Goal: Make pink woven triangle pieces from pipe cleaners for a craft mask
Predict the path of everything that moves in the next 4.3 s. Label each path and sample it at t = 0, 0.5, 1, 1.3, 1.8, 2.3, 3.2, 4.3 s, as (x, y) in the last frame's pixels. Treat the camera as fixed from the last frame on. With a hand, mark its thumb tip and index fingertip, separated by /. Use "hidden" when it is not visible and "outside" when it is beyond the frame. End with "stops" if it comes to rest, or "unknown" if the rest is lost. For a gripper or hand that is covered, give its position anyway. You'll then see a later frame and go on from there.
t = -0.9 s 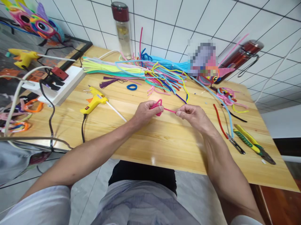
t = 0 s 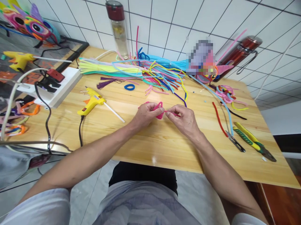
left hand: (166, 109)/(160, 114) (167, 110)/(161, 114) (167, 111)/(161, 116) (166, 111)/(161, 115) (166, 113)/(162, 116) (168, 113)/(161, 115) (165, 106)/(160, 109) (164, 103)/(167, 115)

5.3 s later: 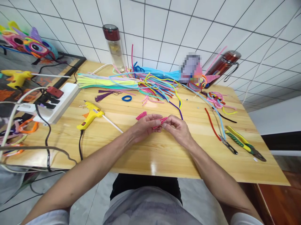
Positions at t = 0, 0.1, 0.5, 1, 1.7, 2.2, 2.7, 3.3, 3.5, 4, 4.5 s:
pink woven pipe cleaner triangle: (160, 123) (158, 125) (155, 122) (156, 124) (158, 126) (155, 124) (154, 119) (156, 120) (156, 122) (156, 122) (155, 118)
left hand: (163, 121)/(161, 118) (162, 123)/(159, 121) (164, 122)/(155, 117) (164, 121)/(159, 124) (163, 125)/(159, 127) (159, 124)/(153, 129) (157, 120)/(154, 123) (158, 121)/(156, 125) (160, 124)/(156, 126) (161, 123)/(155, 125) (161, 121)/(157, 123)
right hand: (160, 124)/(162, 126) (160, 124)/(162, 127) (162, 125)/(164, 129) (165, 125)/(167, 129) (166, 129)/(169, 131) (167, 127)/(172, 130) (176, 122)/(181, 125) (184, 126)/(190, 129) (179, 126)/(182, 121) (164, 125)/(165, 127) (159, 124)/(161, 123)

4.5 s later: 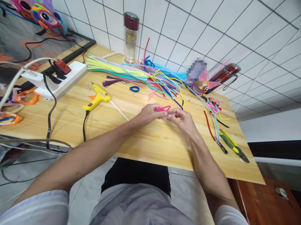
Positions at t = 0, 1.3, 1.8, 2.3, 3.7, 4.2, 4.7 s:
pink woven pipe cleaner triangle: (162, 111) (166, 113) (167, 115) (163, 112) (160, 108) (160, 110) (162, 110)
left hand: (168, 113)/(163, 115) (171, 107)/(168, 113) (173, 112)/(169, 114) (171, 114)/(163, 110) (167, 111)/(162, 112) (169, 112)/(164, 112) (170, 114)/(166, 114)
right hand: (166, 116)/(166, 116) (166, 116)/(167, 116) (167, 116)/(169, 118) (169, 117)/(171, 119) (185, 114)/(187, 118) (168, 114)/(169, 117) (169, 116)/(171, 120)

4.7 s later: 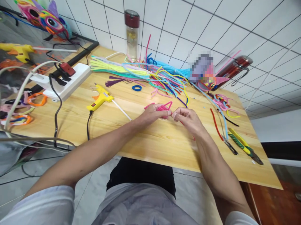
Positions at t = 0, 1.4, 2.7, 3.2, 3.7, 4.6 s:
pink woven pipe cleaner triangle: (164, 109) (163, 105) (170, 112) (171, 115) (171, 119) (168, 117)
left hand: (172, 113)/(169, 113) (171, 109)/(167, 107) (173, 108)/(171, 112) stops

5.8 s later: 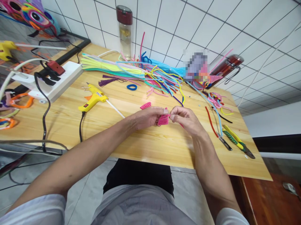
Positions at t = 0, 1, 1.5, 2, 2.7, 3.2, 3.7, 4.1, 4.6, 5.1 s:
left hand: (170, 112)/(164, 117) (169, 121)/(160, 121) (170, 120)/(163, 120) (168, 119)/(163, 120) (165, 121)/(161, 122) (166, 118)/(162, 120) (165, 118)/(162, 120) (166, 113)/(164, 117) (168, 118)/(164, 119) (166, 119)/(162, 120)
right hand: (169, 118)/(171, 118) (171, 121)/(173, 122) (173, 120)/(174, 122) (173, 120)/(173, 122) (173, 122)/(173, 123) (174, 121)/(173, 122) (173, 121)/(173, 122) (174, 120)/(174, 121) (173, 122)/(173, 123) (170, 121)/(171, 123)

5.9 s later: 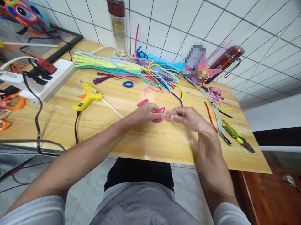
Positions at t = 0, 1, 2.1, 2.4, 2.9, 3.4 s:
pink woven pipe cleaner triangle: (159, 115) (160, 106) (163, 109) (163, 108) (161, 110) (159, 108)
left hand: (164, 117)/(161, 118) (165, 111)/(161, 111) (168, 103)/(166, 107) (169, 105)/(165, 108) (169, 109)/(162, 110) (164, 113)/(158, 108)
right hand: (171, 118)/(174, 121) (165, 110)/(167, 112) (166, 110)/(168, 112) (163, 111)/(166, 113) (165, 113)/(168, 114) (169, 116)/(171, 118)

